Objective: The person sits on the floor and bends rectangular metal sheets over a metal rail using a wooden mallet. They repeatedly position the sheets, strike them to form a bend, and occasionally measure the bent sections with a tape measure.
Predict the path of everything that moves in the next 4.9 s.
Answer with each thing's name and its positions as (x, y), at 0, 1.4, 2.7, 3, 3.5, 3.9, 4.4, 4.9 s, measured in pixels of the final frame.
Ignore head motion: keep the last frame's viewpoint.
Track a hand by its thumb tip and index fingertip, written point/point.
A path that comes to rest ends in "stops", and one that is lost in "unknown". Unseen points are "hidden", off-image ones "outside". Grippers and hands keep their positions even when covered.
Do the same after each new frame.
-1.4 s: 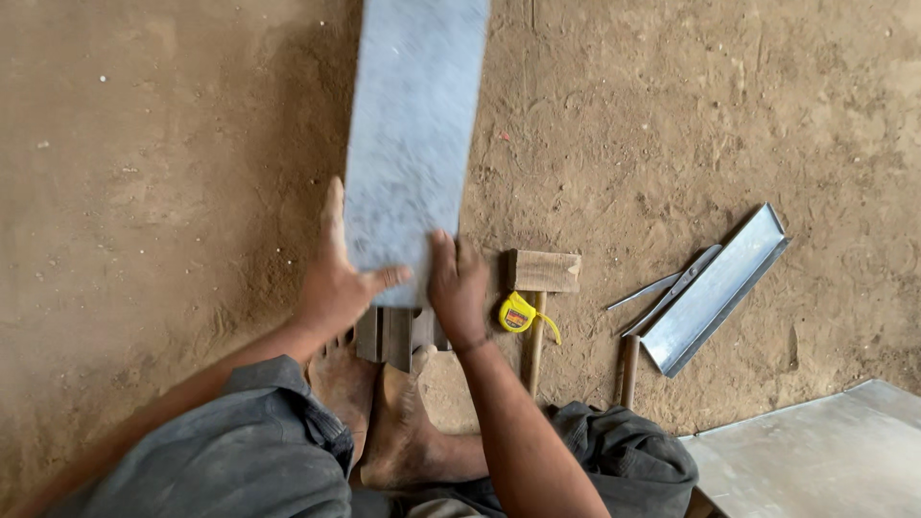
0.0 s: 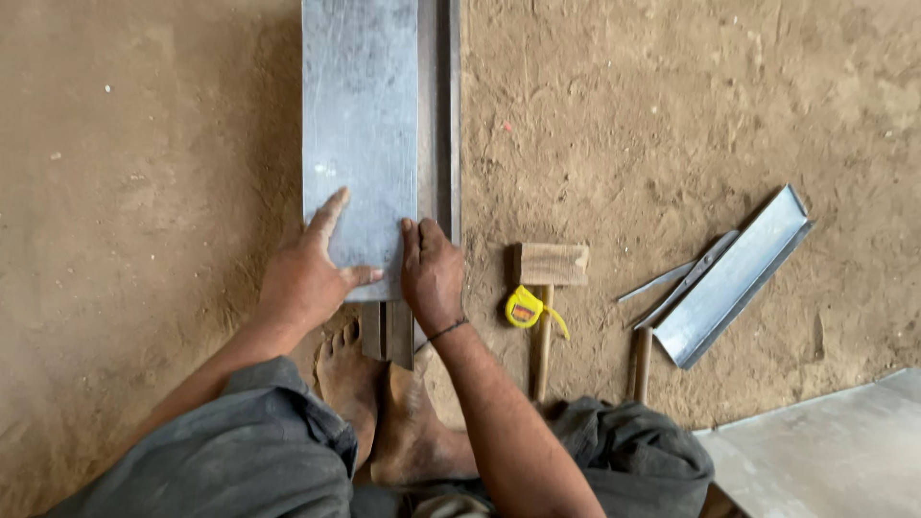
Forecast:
flat rectangular metal sheet: (360, 137) (360, 191) (359, 208) (358, 198) (359, 212) (356, 197) (356, 206) (360, 206)
wooden mallet: (550, 285) (550, 285) (551, 291) (553, 281) (777, 431) (546, 313) (552, 310) (793, 330)
left hand: (382, 273)/(339, 186) (384, 302)/(337, 215) (377, 336)/(334, 252) (383, 333)/(339, 245) (381, 328)/(337, 242) (377, 321)/(334, 236) (374, 323)/(334, 240) (377, 331)/(336, 245)
right hand: (408, 219)/(416, 246) (399, 253)/(411, 264) (508, 316)/(529, 306) (534, 331)/(539, 334) outside (541, 430)/(523, 453) (535, 436)/(518, 449) (586, 422)/(557, 428)

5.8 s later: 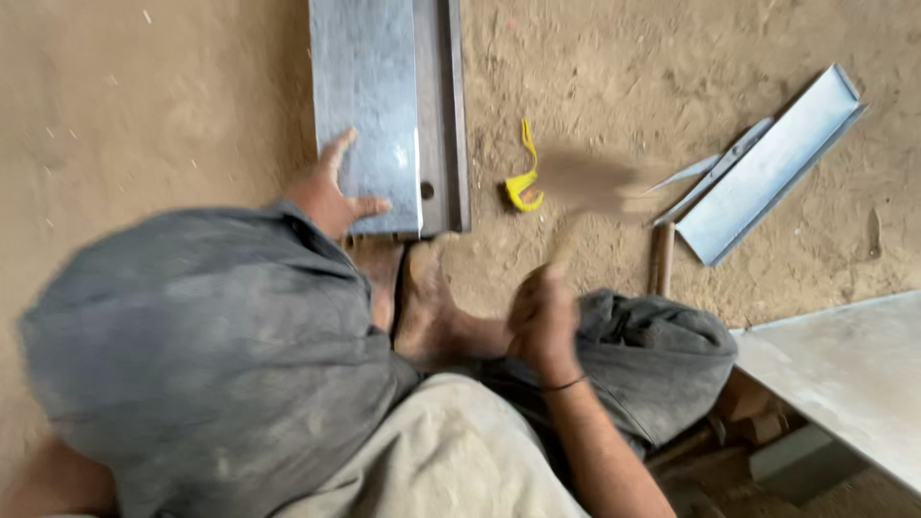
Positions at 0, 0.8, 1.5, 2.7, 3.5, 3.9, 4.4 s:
wooden mallet: (578, 201) (647, 204) (613, 241) (485, 130) outside outside outside
left hand: (391, 206)/(349, 126) (394, 205)/(351, 120) (392, 204)/(347, 124) (388, 31)/outside (387, 38)/outside (386, 34)/outside (385, 30)/outside
right hand: (559, 271)/(538, 286) (554, 259)/(533, 283) (514, 272)/(503, 305) (434, 224)/(449, 218) outside outside outside/(580, 22)

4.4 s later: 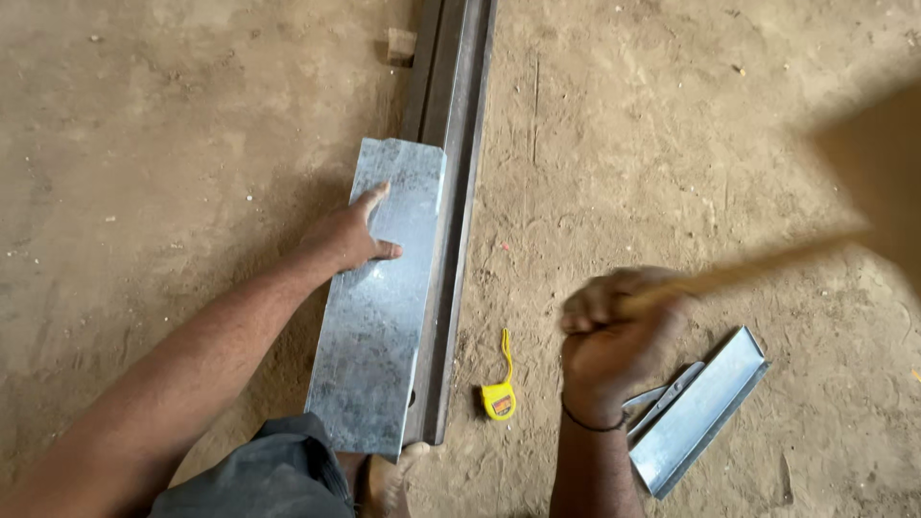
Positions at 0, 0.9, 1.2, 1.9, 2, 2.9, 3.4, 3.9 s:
wooden mallet: (856, 230) (844, 215) (649, 194) (591, 182) (524, 192) (589, 221) (857, 211) (477, 174)
left hand: (405, 255)/(382, 177) (405, 255)/(384, 173) (405, 253)/(382, 170) (400, 255)/(377, 176) (402, 252)/(378, 171) (397, 252)/(338, 179) (400, 238)/(335, 199) (400, 237)/(328, 197)
right hand: (607, 301)/(576, 318) (606, 249)/(570, 263) (571, 269)/(545, 287) (530, 247)/(512, 265) (515, 250)/(502, 271) (525, 268)/(502, 287) (611, 261)/(576, 254) (482, 269)/(471, 283)

